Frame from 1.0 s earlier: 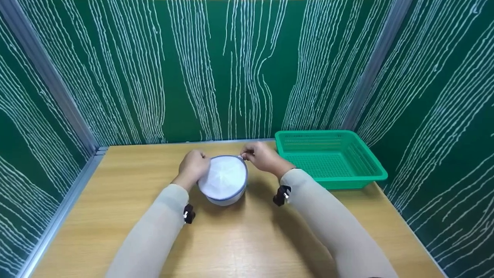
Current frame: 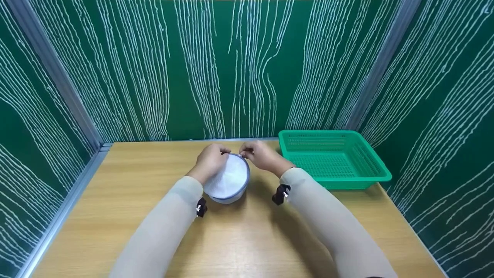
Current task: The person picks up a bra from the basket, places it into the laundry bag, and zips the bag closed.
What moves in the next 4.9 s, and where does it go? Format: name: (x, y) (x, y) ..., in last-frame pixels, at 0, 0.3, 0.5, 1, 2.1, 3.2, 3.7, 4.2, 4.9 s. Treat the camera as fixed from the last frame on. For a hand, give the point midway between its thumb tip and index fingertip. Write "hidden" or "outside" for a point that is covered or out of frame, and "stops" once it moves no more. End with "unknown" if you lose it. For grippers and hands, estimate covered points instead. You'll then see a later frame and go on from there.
left hand: (238, 151) (239, 155) (237, 155) (231, 154) (222, 159) (240, 154) (233, 155) (226, 158) (234, 153)

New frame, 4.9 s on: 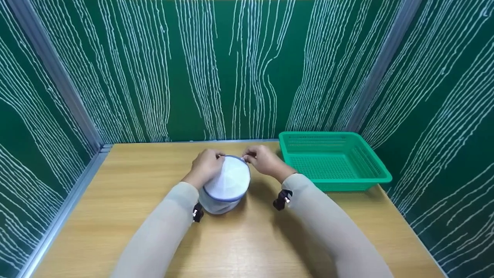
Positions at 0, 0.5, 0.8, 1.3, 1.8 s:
left hand: (234, 154) (234, 156) (230, 155) (225, 154) (220, 153)

